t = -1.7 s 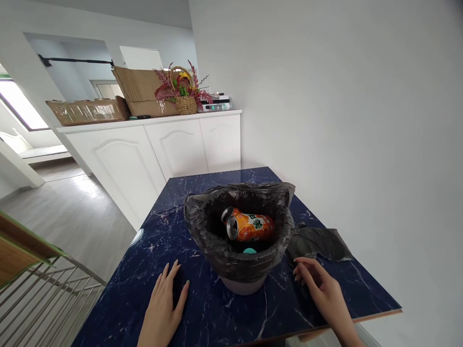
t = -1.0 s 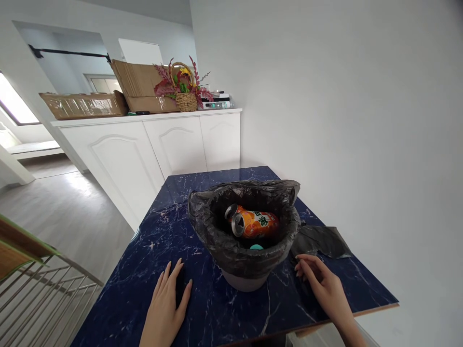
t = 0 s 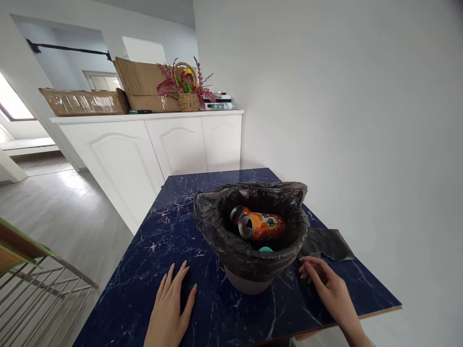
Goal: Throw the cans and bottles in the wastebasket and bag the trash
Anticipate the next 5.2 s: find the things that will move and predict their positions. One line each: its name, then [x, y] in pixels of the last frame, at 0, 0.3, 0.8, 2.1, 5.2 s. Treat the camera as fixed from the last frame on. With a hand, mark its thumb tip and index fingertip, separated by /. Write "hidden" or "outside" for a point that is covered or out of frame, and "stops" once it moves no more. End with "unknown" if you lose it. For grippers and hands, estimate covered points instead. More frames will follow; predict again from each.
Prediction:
black trash bag filled with cans and bottles: [251, 230] [251, 230] [251, 230] [261, 200] [85, 340]
left hand: [193, 289]/[191, 264] [194, 287]/[192, 266] [185, 225]/[204, 226] [190, 149]/[191, 149] outside
right hand: [305, 264]/[301, 261] [308, 248]/[301, 244] [307, 204]/[300, 206] [347, 150]/[345, 156] [244, 166]/[256, 202]

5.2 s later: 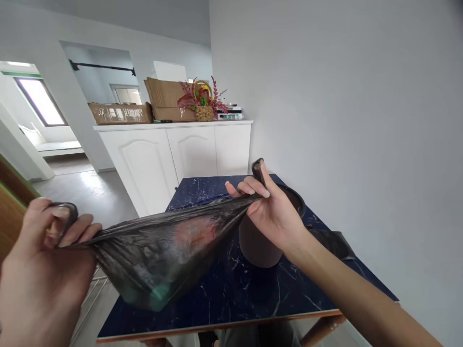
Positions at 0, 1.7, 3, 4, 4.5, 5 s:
black trash bag filled with cans and bottles: [168, 254] [211, 277] [201, 278] [211, 290] [205, 299] [214, 302]
left hand: [82, 213]/[56, 223] [186, 306]/[158, 265] [169, 264]/[174, 274] [139, 265]/[151, 271] unknown
right hand: [261, 159]/[266, 184] [193, 260]/[182, 260] [234, 247]/[230, 277] [282, 340]/[268, 278] [268, 273]/[248, 277] [274, 285]/[249, 282]

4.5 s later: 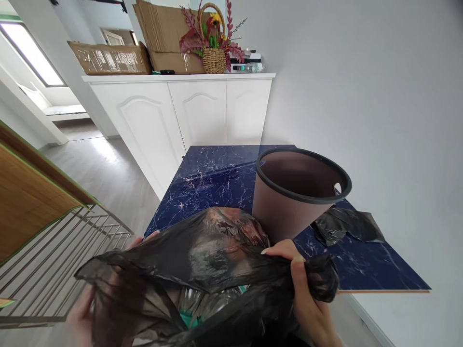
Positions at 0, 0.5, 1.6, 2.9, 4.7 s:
black trash bag filled with cans and bottles: [213, 278] [224, 285] [235, 284] stops
right hand: [291, 257]/[263, 257] [303, 275]/[266, 265] [282, 255]/[258, 271] [237, 260]/[222, 256] [229, 263]/[223, 245]

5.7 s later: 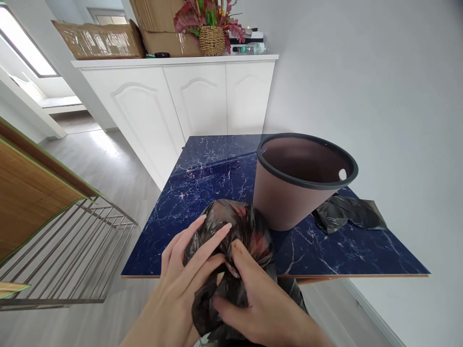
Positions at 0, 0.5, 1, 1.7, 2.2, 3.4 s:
black trash bag filled with cans and bottles: [231, 260] [232, 270] [236, 249] [229, 268] [228, 267] [233, 266]
left hand: [208, 277]/[233, 258] [211, 279]/[245, 251] [209, 288]/[255, 260] [215, 274]/[194, 221] [206, 259]/[211, 272] [208, 226]/[210, 239]
right hand: [218, 303]/[208, 243] [233, 248]/[227, 252] [201, 334]/[181, 257] [226, 239]/[208, 255] [241, 263]/[223, 269] [252, 257]/[229, 249]

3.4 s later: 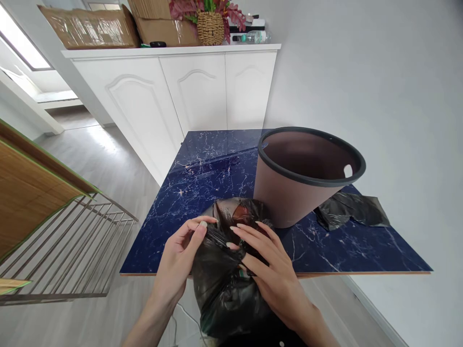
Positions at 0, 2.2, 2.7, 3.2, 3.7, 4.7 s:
black trash bag filled with cans and bottles: [231, 268] hidden [334, 147] [331, 172] stops
left hand: [206, 225]/[208, 238] [182, 226]/[195, 232] [191, 227]/[196, 235] [192, 228]/[196, 235] [199, 228]/[201, 234] [220, 208]/[217, 211]

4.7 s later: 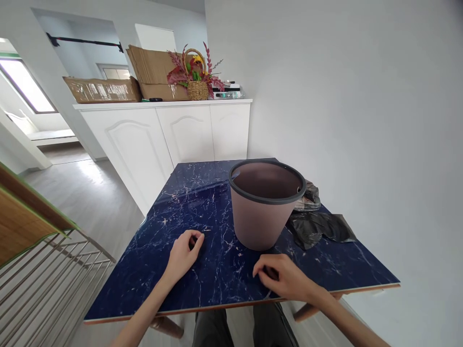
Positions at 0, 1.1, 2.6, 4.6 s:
empty black trash bag: [320, 228] [320, 228] [320, 228] [277, 288]
left hand: [203, 235]/[202, 239] [214, 215]/[210, 221] [215, 219]/[214, 228] [275, 267]/[274, 288]
right hand: [262, 272]/[257, 277] [288, 248]/[286, 255] unknown

